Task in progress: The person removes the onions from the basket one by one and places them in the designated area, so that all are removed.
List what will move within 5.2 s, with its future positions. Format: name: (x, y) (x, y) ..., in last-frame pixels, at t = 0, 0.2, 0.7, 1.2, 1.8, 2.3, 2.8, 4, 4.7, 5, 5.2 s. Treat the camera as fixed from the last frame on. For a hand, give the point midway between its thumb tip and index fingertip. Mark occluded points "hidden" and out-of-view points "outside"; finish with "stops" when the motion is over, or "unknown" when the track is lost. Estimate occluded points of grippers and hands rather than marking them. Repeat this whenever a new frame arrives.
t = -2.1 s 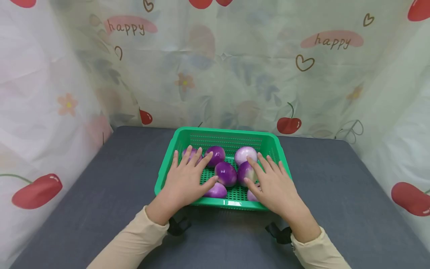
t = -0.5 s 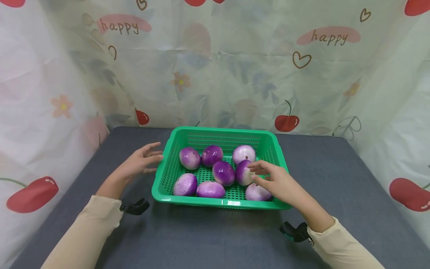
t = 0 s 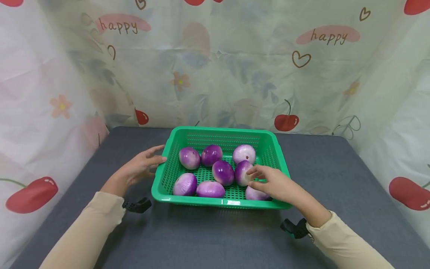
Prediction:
purple onion: (258, 193) (258, 193) (252, 191) (250, 191) (250, 191) (249, 191) (252, 186) (299, 145) (306, 141) (304, 143) (302, 146)
right hand: (246, 178) (245, 181) (244, 186) (245, 190) (243, 191) (243, 190) (245, 185) (297, 143) (304, 138) (303, 141) (302, 144)

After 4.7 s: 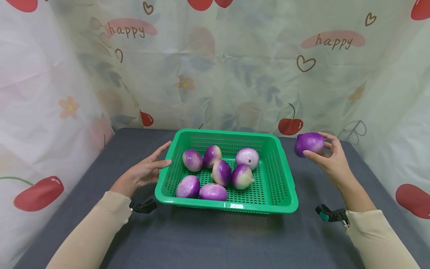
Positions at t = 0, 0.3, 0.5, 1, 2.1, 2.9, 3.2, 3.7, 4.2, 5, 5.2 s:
purple onion: (310, 145) (308, 147) (306, 150) (300, 158) (300, 162) stops
right hand: (308, 142) (307, 145) (306, 148) (300, 156) (302, 162) (303, 162) (302, 162) (302, 161) (306, 144) (236, 165) (224, 172)

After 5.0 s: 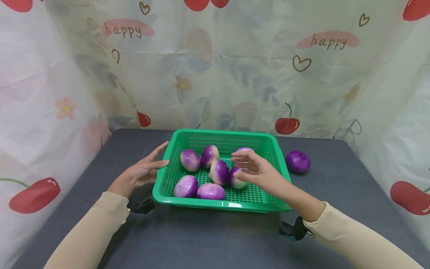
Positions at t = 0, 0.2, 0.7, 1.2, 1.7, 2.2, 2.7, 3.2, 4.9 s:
flat purple onion: (211, 192) (211, 192) (211, 192) (211, 192) (210, 192) (211, 192) (211, 189) (221, 169) (319, 138)
purple and white onion: (239, 177) (239, 177) (239, 177) (245, 176) (251, 187) (258, 188) stops
right hand: (233, 164) (222, 172) (213, 180) (210, 183) (210, 186) (211, 187) (209, 185) (221, 167) (318, 137)

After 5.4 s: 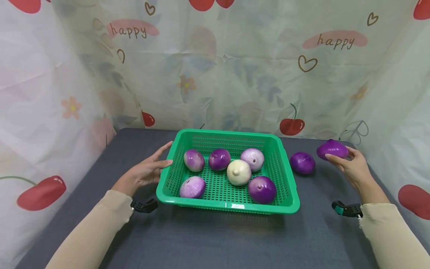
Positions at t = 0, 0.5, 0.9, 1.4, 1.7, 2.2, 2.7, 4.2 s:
flat purple onion: (333, 151) (330, 158) (328, 163) (326, 164) (326, 164) (326, 164) (327, 164) (330, 165)

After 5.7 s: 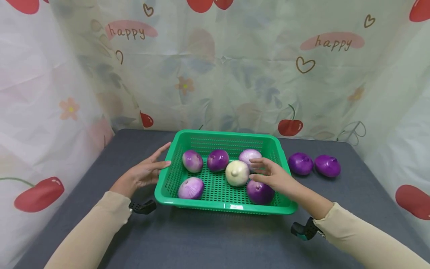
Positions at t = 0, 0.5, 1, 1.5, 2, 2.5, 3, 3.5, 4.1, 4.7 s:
purple and white onion: (260, 191) (259, 188) (248, 195) (247, 187) (259, 173) (272, 164) (291, 151) (331, 142) (364, 156) (359, 164)
right hand: (249, 167) (247, 174) (242, 191) (243, 180) (255, 168) (267, 161) (289, 150) (331, 140) (361, 152) (356, 160)

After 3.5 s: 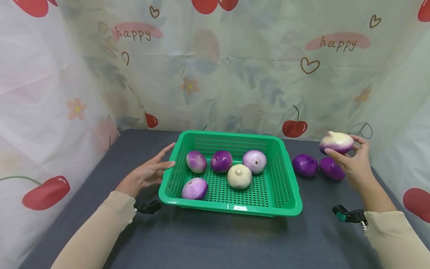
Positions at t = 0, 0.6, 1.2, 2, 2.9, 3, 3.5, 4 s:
purple and white onion: (337, 143) (370, 159) (364, 166) (358, 170) stops
right hand: (336, 143) (367, 155) (361, 163) (357, 169) (353, 169) stops

